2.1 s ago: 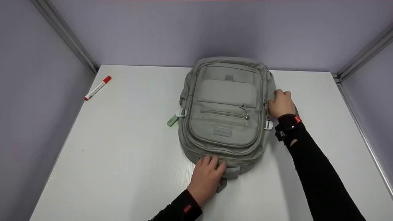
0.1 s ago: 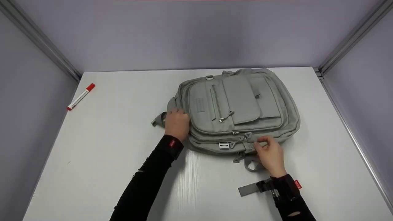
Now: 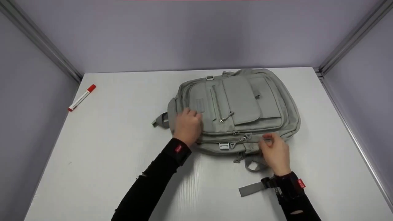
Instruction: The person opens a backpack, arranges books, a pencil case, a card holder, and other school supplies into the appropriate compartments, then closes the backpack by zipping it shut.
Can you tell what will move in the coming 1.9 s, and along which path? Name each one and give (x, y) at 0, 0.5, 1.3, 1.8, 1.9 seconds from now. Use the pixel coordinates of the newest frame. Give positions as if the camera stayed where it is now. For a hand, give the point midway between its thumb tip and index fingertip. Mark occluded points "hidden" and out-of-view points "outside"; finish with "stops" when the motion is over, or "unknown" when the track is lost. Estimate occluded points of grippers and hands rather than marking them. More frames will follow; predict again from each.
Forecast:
left hand: (198, 119) (249, 136) (237, 146) (204, 140) (199, 139)
right hand: (260, 138) (260, 127) (250, 128) (253, 128) (254, 127)

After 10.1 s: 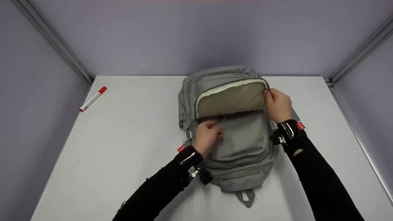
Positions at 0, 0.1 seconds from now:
left hand: (217, 124) (205, 124)

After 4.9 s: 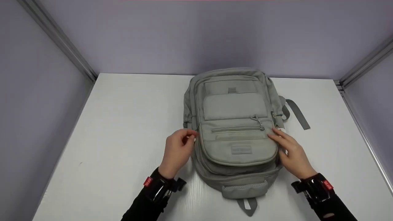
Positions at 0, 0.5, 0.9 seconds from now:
left hand: (195, 136) (192, 125) (200, 106)
right hand: (274, 140) (268, 146) (260, 148)

